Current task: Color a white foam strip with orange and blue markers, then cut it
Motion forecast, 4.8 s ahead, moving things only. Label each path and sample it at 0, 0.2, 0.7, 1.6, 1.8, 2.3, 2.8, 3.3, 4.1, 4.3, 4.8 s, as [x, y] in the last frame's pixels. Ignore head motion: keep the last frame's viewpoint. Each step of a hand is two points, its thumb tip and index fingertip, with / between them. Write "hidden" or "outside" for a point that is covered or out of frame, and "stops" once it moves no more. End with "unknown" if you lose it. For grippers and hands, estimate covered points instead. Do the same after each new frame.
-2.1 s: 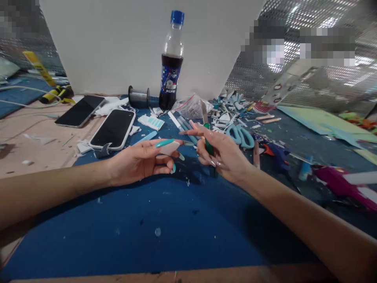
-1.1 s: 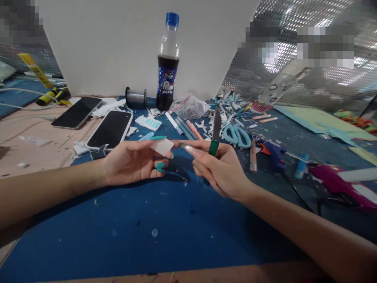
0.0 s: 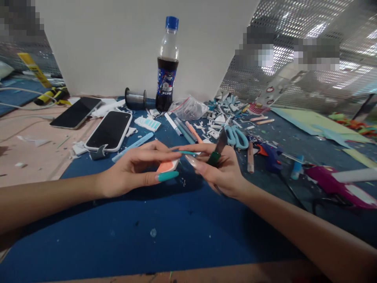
orange and white foam piece: [168, 166] [168, 169] [167, 170] [168, 176] [168, 177] [165, 155] [164, 153] [161, 153] [162, 150] [161, 148] hidden
green-handled knife: [216, 155] [218, 158] [218, 159] [224, 170] [224, 171] [219, 161] [220, 154] [220, 152] [215, 144] [214, 137] [190, 164]
left hand: [164, 176]/[181, 154] [163, 178]/[181, 158] [162, 178]/[182, 159] [161, 181]/[184, 168] [163, 182]/[186, 170] [160, 168]/[180, 160] [157, 161]/[176, 159] [151, 160]/[178, 156] [155, 158]/[175, 151] [158, 154]/[168, 134] [150, 150]/[167, 132]
right hand: [190, 161]/[178, 151] [189, 165]/[177, 154] [191, 166]/[178, 154] [189, 175]/[176, 162] [189, 176]/[175, 166] [195, 167]/[175, 151] [194, 163]/[176, 154] [193, 159]/[174, 155] [199, 148]/[182, 150] [209, 134]/[192, 145] [187, 170]/[186, 167]

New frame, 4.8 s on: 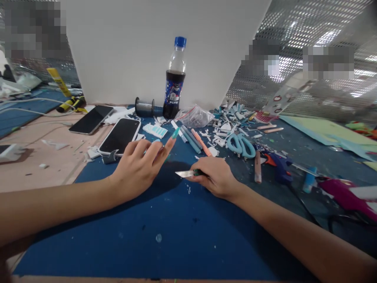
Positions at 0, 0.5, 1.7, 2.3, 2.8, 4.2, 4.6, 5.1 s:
orange and white foam piece: hidden hidden [171, 165] [172, 170] [173, 171] [170, 173] [171, 178] [173, 175]
green-handled knife: [195, 172] [194, 173] [191, 168] [189, 173] [188, 175] [185, 176] [183, 176] [186, 178]
left hand: [157, 156]/[173, 140] [156, 158]/[174, 141] [171, 173]/[176, 152] [168, 175]/[179, 160] [168, 174]/[180, 165] [168, 172]/[177, 171] [168, 175]/[178, 174] [171, 177]/[179, 157]
right hand: [193, 178]/[192, 175] [192, 178]/[191, 174] [190, 173]/[193, 172] [187, 175]/[193, 177] [187, 178]/[194, 179] [183, 181]/[189, 180] [182, 181]/[182, 180] [184, 175]/[186, 179]

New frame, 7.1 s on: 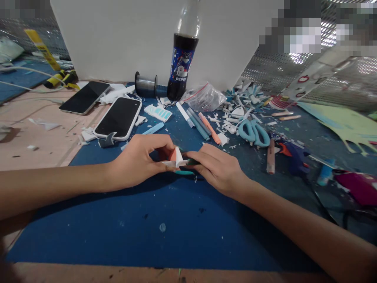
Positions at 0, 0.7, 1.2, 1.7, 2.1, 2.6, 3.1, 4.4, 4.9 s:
orange and white foam piece: [176, 156] [175, 153] [176, 158] [178, 163] [177, 160] [177, 160] [178, 167] [175, 157] [175, 159]
green-handled knife: [189, 162] [193, 159] [191, 162] [190, 163] [192, 161] [193, 160] [194, 160] [203, 156] [201, 163]
white triangular foam scrap: hidden hidden hidden hidden hidden hidden [214, 162] [203, 191] [203, 191]
left hand: [178, 166]/[173, 161] [175, 159]/[172, 157] [177, 166]/[172, 162] [175, 168]/[175, 167] [174, 160]/[177, 158] [177, 162]/[176, 160] [175, 163]/[182, 161] [182, 170]/[182, 146] [182, 172]/[181, 149]
right hand: [195, 160]/[187, 157] [197, 157]/[192, 160] [194, 160]/[190, 162] [192, 164]/[186, 162] [195, 162]/[189, 159] [195, 161]/[189, 160] [196, 161]/[191, 162] [191, 161]/[181, 159] [189, 166]/[185, 174]

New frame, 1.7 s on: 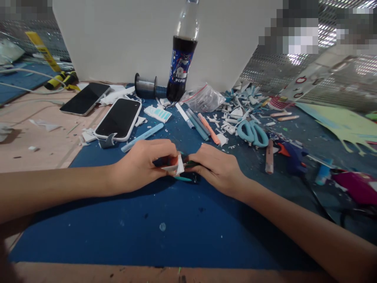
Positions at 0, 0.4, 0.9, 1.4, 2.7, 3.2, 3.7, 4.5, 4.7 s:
orange and white foam piece: [177, 163] [177, 160] [176, 160] [178, 167] [175, 157] [175, 159] [175, 152] [176, 150] [175, 149]
green-handled knife: [189, 164] [191, 161] [193, 160] [194, 160] [202, 156] [200, 163] [217, 148] [190, 158] [189, 157]
white triangular foam scrap: hidden hidden hidden [213, 162] [203, 191] stops
left hand: [175, 168]/[174, 167] [173, 160]/[177, 158] [176, 162]/[175, 160] [175, 163]/[182, 161] [181, 170]/[181, 146] [182, 172]/[180, 150] [178, 162]/[180, 142] [178, 164]/[188, 141] [178, 166]/[187, 139]
right hand: [191, 164]/[186, 162] [194, 162]/[188, 159] [195, 161]/[189, 160] [195, 161]/[190, 162] [190, 161]/[180, 160] [189, 166]/[184, 174] [203, 149]/[201, 141] [198, 156]/[193, 158] [196, 157]/[192, 157]

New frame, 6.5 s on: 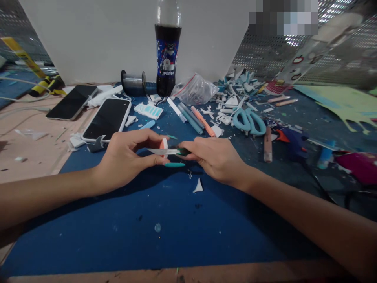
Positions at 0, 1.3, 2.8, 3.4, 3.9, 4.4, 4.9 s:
orange and white foam piece: [164, 146] [165, 145] [167, 151] [168, 156] [169, 153] [168, 149] [169, 148]
green-handled knife: [180, 151] [180, 150] [185, 141] [181, 140] [191, 133] [184, 141] [195, 137]
left hand: [168, 157]/[165, 148] [169, 158]/[167, 146] [168, 158]/[169, 148] [169, 160]/[172, 151] [171, 161]/[177, 142] [170, 157]/[177, 139] [170, 154]/[182, 132]
right hand: [187, 152]/[182, 150] [187, 151]/[182, 149] [191, 146]/[185, 143] [177, 149]/[193, 157] [184, 139]/[197, 153] [177, 154]/[174, 155] [182, 151]/[174, 152]

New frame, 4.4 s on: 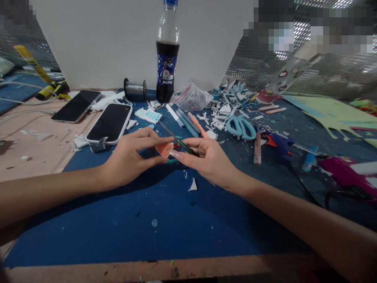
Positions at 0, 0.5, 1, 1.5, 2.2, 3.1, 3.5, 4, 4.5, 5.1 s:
green-handled knife: [180, 142] [190, 139] [191, 131] [178, 152] [176, 154] [175, 154] [176, 154] [176, 153] [176, 152] [178, 150]
left hand: [167, 157]/[174, 141] [167, 154]/[178, 135] [165, 158]/[170, 137] [167, 162]/[166, 144] [168, 162]/[166, 148] [169, 164]/[166, 152] [169, 165]/[166, 152] [167, 165]/[166, 152] [168, 167]/[169, 153] [166, 160]/[168, 144]
right hand: [174, 153]/[171, 155] [178, 151]/[171, 152] [185, 139]/[178, 137] [181, 155]/[179, 152] [181, 156]/[176, 153] [179, 157]/[177, 154] [179, 157]/[178, 155] [180, 156]/[176, 152] [179, 156]/[176, 150] [181, 152]/[179, 150]

